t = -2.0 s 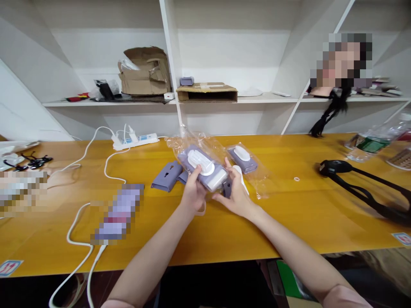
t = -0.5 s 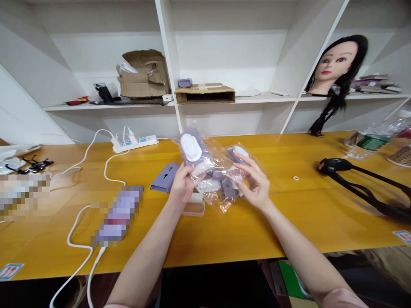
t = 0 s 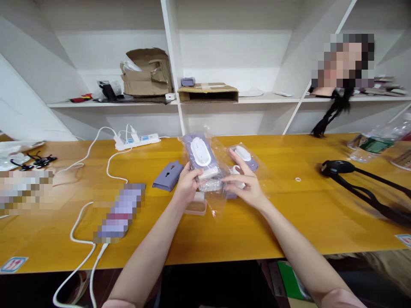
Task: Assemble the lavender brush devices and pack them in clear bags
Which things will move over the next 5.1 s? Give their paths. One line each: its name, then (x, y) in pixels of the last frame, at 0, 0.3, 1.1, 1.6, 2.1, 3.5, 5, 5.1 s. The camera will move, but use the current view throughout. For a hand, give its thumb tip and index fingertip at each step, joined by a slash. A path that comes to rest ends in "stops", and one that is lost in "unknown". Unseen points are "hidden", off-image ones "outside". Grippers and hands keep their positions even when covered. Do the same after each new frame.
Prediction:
lavender brush device in clear bag: (202, 159) (220, 160) (159, 150) (160, 153) stops
lavender end cap: hidden hidden (218, 173) (218, 173) (218, 173) (216, 173) (240, 175) (240, 173)
left hand: (204, 171)/(200, 162) (220, 180)/(216, 160) (159, 154)/(152, 152) unknown
right hand: (225, 184)/(223, 177) (228, 171)/(234, 159) (229, 173)/(226, 168) (231, 173)/(230, 169) (232, 174)/(229, 170) (219, 179)/(216, 169) (241, 163)/(237, 160) (243, 161)/(238, 159)

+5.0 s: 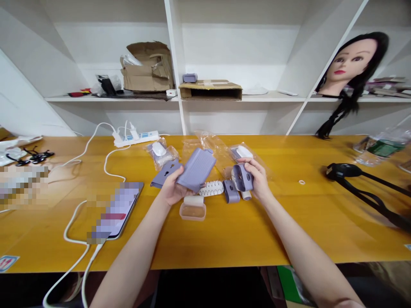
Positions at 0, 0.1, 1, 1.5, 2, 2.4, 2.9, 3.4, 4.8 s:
lavender brush body shell: (196, 169) (195, 171) (196, 189) (203, 191) (204, 192) (204, 189) (200, 222) (196, 220) (200, 217)
lavender end cap: (243, 177) (243, 175) (242, 176) (236, 180) (235, 181) (234, 178) (222, 188) (221, 188) (216, 185)
left hand: (184, 166)/(196, 168) (184, 171)/(192, 168) (188, 181)/(196, 181) (196, 184)/(205, 183) (198, 185)/(204, 186) (197, 181)/(202, 183) (207, 202)/(216, 191) (212, 201)/(217, 190) (214, 189)/(213, 167)
right hand: (244, 164)/(240, 161) (246, 162)/(241, 160) (245, 166)/(241, 160) (236, 173)/(235, 164) (237, 172)/(233, 165) (230, 179)/(230, 162) (218, 201)/(212, 178) (220, 183)/(213, 174) (213, 197)/(211, 171)

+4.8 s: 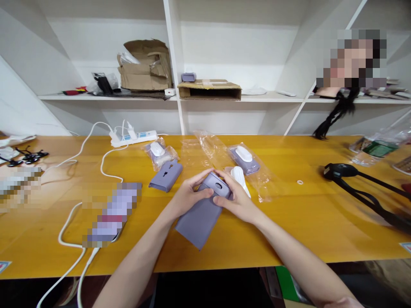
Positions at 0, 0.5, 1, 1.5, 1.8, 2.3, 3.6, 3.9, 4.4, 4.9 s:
lavender brush body shell: (200, 218) (197, 216) (197, 219) (193, 219) (195, 219) (218, 179) (221, 190) (219, 193) stops
lavender end cap: (216, 186) (212, 186) (211, 189) (210, 189) (211, 187) hidden (190, 193) (189, 195) stops
left hand: (214, 190)/(213, 168) (203, 176)/(209, 172) (200, 175)/(209, 175) (199, 175)/(207, 177) (201, 175)/(209, 175) (193, 170)/(207, 173) (179, 167)/(198, 176) (180, 167)/(200, 169) (184, 168)/(202, 174) (187, 171)/(204, 178)
right hand: (212, 198)/(211, 171) (212, 230)/(209, 171) (212, 231)/(209, 174) (209, 231)/(209, 175) (212, 232)/(209, 172) (218, 195)/(217, 173) (226, 185)/(227, 171) (225, 189)/(228, 179) stops

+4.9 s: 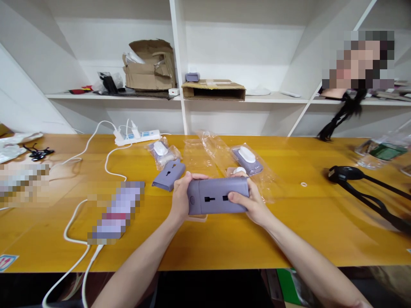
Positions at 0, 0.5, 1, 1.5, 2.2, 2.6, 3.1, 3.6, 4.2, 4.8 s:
lavender brush body shell: (224, 195) (228, 190) (220, 181) (226, 186) (224, 189) (220, 195) (222, 191) (227, 179) (210, 178) (185, 178)
lavender end cap: (194, 198) (193, 192) (192, 178) (204, 183) (201, 185) (200, 192) (200, 190) (199, 191) (200, 195) (187, 205)
left hand: (191, 171)/(207, 179) (178, 167)/(195, 158) (197, 175)/(194, 158) (203, 183)/(205, 162) (190, 165)/(205, 164) (193, 171)/(204, 180) (202, 170)/(208, 175) (200, 171)/(209, 175) (215, 197)/(211, 161) (174, 158)/(195, 161)
right hand: (229, 193)/(232, 181) (232, 199)/(235, 176) (226, 208)/(224, 170) (234, 199)/(226, 168) (232, 204)/(224, 171) (226, 209)/(217, 177) (228, 205)/(218, 173) (231, 197)/(229, 168) (213, 211)/(214, 169) (211, 207)/(200, 200)

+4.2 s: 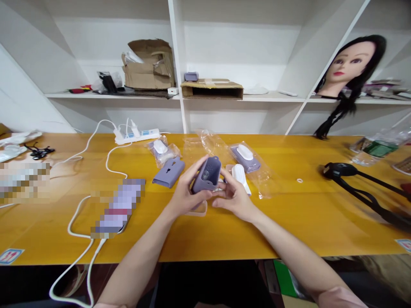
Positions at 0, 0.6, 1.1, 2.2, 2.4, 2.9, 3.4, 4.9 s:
lavender brush body shell: (209, 173) (185, 174) (191, 182) (213, 209) (212, 207) (210, 210) (208, 213) (208, 218)
lavender end cap: (200, 189) (188, 199) (186, 212) (200, 238) (198, 235) (194, 237) (191, 238) (190, 240)
white lint roller: hidden hidden hidden (230, 172) (229, 177) (228, 183) (226, 187) (227, 193)
left hand: (214, 190)/(210, 157) (174, 155)/(194, 157) (181, 159)/(205, 165) (211, 182)/(229, 186) (210, 183)/(227, 192) (210, 186)/(227, 195) (212, 187)/(222, 200) (211, 194)/(221, 198)
right hand: (212, 203)/(213, 165) (211, 202)/(200, 196) (204, 201)/(204, 198) (235, 177)/(228, 176) (234, 180)/(228, 176) (233, 186)/(227, 185) (234, 193)/(221, 175) (229, 198)/(221, 176)

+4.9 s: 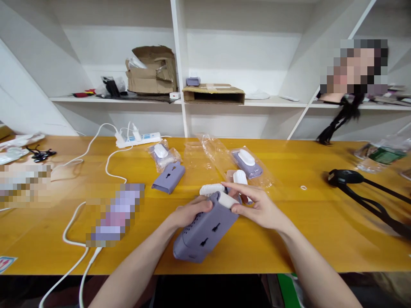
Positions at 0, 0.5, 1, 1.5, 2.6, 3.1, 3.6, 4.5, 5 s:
lavender brush body shell: (207, 228) (201, 214) (199, 215) (167, 182) (202, 222) (203, 224) (204, 226) (202, 193) (215, 175)
lavender end cap: (188, 252) (187, 249) (179, 247) (173, 214) (181, 251) (184, 252) (185, 254) (208, 219) (222, 201)
white lint roller: (227, 201) (213, 182) (218, 185) (161, 152) (223, 197) (221, 195) (220, 192) (195, 166) (210, 151)
translucent plastic cover: hidden hidden hidden (191, 218) (236, 191) (225, 197) (221, 192) (194, 165) (209, 150)
left hand: (211, 202)/(221, 206) (195, 181)/(227, 190) (201, 182)/(229, 195) (145, 161)/(171, 148) (205, 188)/(224, 188) unknown
right hand: (230, 207)/(221, 184) (233, 192)/(223, 184) (229, 197)/(220, 181) (216, 202)/(211, 194) (241, 183)/(237, 168) (228, 194)/(218, 183) (226, 196)/(216, 183) (211, 204)/(207, 182) (228, 185)/(226, 170)

